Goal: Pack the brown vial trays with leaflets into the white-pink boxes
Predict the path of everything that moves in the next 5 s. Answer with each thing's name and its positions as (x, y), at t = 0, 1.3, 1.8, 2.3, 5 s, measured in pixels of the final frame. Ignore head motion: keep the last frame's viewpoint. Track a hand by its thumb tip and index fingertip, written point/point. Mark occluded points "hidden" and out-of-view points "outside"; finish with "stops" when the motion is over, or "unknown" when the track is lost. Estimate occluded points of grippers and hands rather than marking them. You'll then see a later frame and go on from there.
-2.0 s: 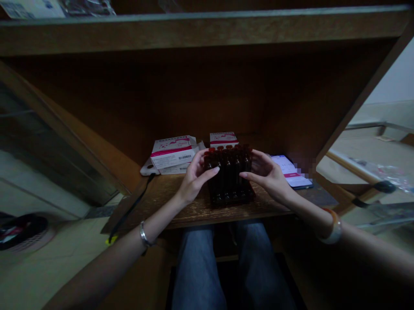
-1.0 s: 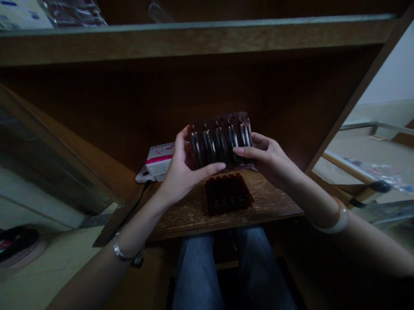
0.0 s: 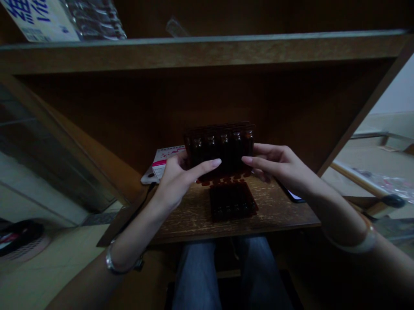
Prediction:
stack of brown vial trays: (220, 153) (233, 156) (216, 159) (209, 154) (251, 145)
white-pink box: (165, 159) (165, 159) (165, 159) (165, 159) (186, 159)
folded white leaflet: hidden hidden hidden (256, 165) (265, 145)
left hand: (221, 161)/(214, 153) (204, 170)/(216, 155) (219, 158)/(216, 153) (211, 152)/(208, 148) (206, 179)/(206, 143)
right hand: (240, 160)/(233, 154) (233, 177)/(243, 154) (246, 149)/(236, 164) (261, 160)/(259, 160) (250, 142)/(248, 139)

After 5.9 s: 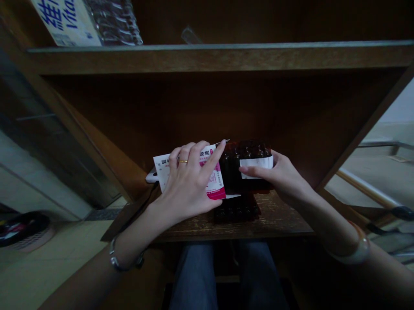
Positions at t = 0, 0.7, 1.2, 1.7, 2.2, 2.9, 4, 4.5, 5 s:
white-pink box: (190, 173) (198, 179) (198, 179) (196, 176) (198, 176) (197, 172) (205, 181) (210, 188) (211, 188)
folded white leaflet: (256, 167) (245, 173) (245, 176) (247, 174) (248, 179) hidden hidden hidden hidden
left hand: (222, 189)/(223, 143) (228, 194)/(235, 159) (227, 194)/(237, 161) (227, 191)/(236, 158) (228, 188)/(234, 173) (226, 186)/(230, 146) (234, 198)/(236, 172) (243, 202)/(245, 170) (244, 204)/(236, 158)
right hand: (238, 170)/(244, 158) (228, 178)/(236, 154) (229, 181)/(239, 157) (232, 179)/(260, 157) (235, 178)/(260, 167) (240, 198)/(221, 172) (244, 180)/(244, 145) (243, 191)/(251, 158) (242, 190)/(242, 155)

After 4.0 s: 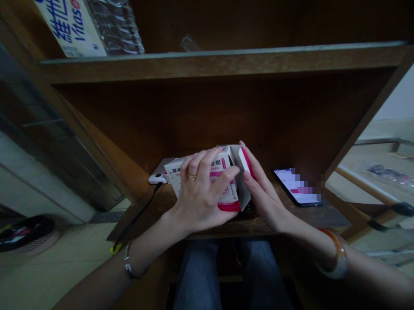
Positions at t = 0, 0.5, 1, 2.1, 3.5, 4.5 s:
white-pink box: (206, 180) (210, 186) (211, 186) (221, 172) (230, 144) (232, 146)
left hand: (234, 196)/(236, 171) (242, 200)/(244, 168) (244, 202)/(235, 157) (234, 198)/(218, 141) (229, 140)/(220, 132) (232, 218)/(232, 187)
right hand: (243, 178)/(242, 145) (243, 189)/(249, 157) (241, 188)/(241, 154) (242, 176)/(248, 150) (240, 138)/(248, 132) (240, 222)/(230, 191)

